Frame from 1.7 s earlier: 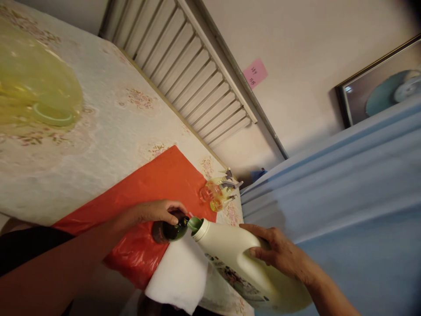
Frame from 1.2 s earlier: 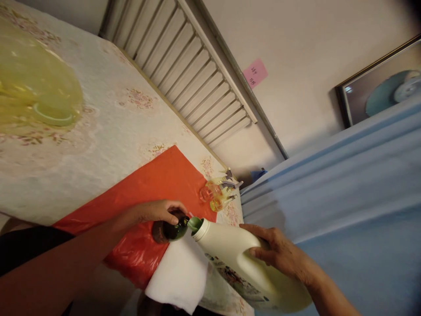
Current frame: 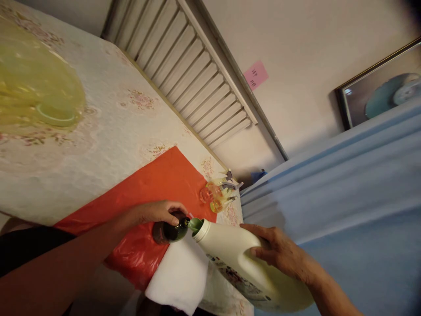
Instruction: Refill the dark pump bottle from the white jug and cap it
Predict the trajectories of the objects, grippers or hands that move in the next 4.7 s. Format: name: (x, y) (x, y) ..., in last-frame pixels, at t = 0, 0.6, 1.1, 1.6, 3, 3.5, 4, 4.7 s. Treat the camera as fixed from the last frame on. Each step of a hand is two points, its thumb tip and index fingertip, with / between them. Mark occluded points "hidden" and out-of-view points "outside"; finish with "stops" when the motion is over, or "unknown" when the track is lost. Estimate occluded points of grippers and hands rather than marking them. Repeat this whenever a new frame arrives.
white detergent jug with green spout: (251, 263) (250, 263) (250, 263) (244, 272) (198, 183) (177, 189) stops
dark green bottle: (171, 228) (171, 228) (171, 228) (170, 229) (177, 230) (173, 234) (170, 238) (168, 236)
left hand: (177, 225)/(188, 216) (176, 225)/(188, 216) (176, 225)/(189, 217) (174, 225)/(188, 217) (173, 243)/(186, 216) unknown
right hand: (251, 250)/(238, 230) (250, 250)/(238, 229) (251, 250)/(238, 230) (248, 260)/(238, 238) (214, 197)/(216, 189) (195, 205)/(198, 195) (206, 216)/(209, 205) (208, 234)/(206, 226)

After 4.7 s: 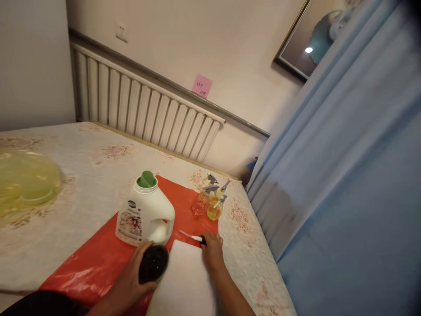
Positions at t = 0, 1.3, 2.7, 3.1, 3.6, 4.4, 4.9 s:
black pump head with white tube: (201, 240) (199, 277) (156, 258) (158, 257) (160, 256) (166, 252) (167, 251)
left hand: (147, 280)/(151, 243) (155, 276)/(153, 244) stops
right hand: (206, 246)/(201, 239) (201, 263)/(200, 258) (154, 258)/(158, 236) (161, 265)/(159, 242) (154, 261)/(160, 253) (155, 263)/(156, 252) (157, 264)/(155, 255)

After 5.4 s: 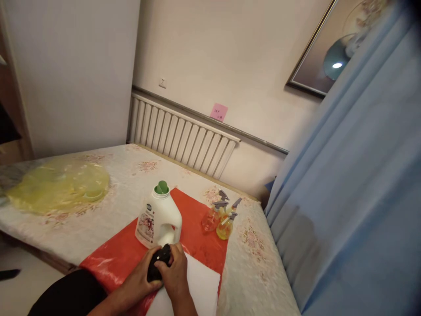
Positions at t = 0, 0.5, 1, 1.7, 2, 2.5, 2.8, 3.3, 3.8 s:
dark green bottle: (156, 267) (156, 266) (157, 266) (158, 266) (158, 266) (158, 265) (158, 264) (159, 263) (166, 263)
black pump head with white tube: (166, 251) (164, 251) (164, 251) (163, 245) (165, 244) (164, 244) (166, 244) (167, 243) (187, 243)
left hand: (159, 278)/(161, 248) (158, 278)/(162, 248) (157, 278)/(161, 248) (158, 277)/(161, 248) (159, 277)/(161, 248) (159, 275)/(162, 247) (162, 274)/(161, 247) (160, 277)/(159, 245) (153, 277)/(151, 258)
right hand: (161, 264)/(163, 258) (163, 264)/(160, 250) (161, 261)/(162, 252) (162, 261)/(161, 252) (162, 261)/(164, 251) (162, 261)/(160, 249) (162, 264)/(166, 247) (151, 281)/(165, 249) (165, 264)/(176, 248)

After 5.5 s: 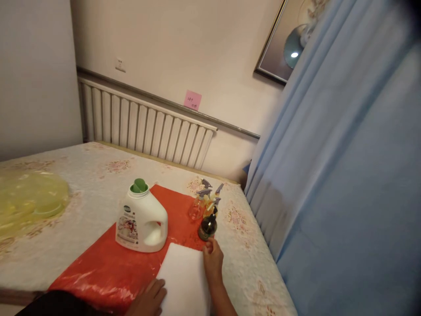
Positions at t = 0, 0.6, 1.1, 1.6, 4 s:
left hand: (152, 304)/(166, 293) (153, 306)/(166, 292) (167, 276)/(172, 257) unknown
right hand: (208, 246)/(206, 240) (196, 288)/(191, 279) (197, 275)/(196, 254) (196, 272)/(201, 242) (196, 272)/(200, 244)

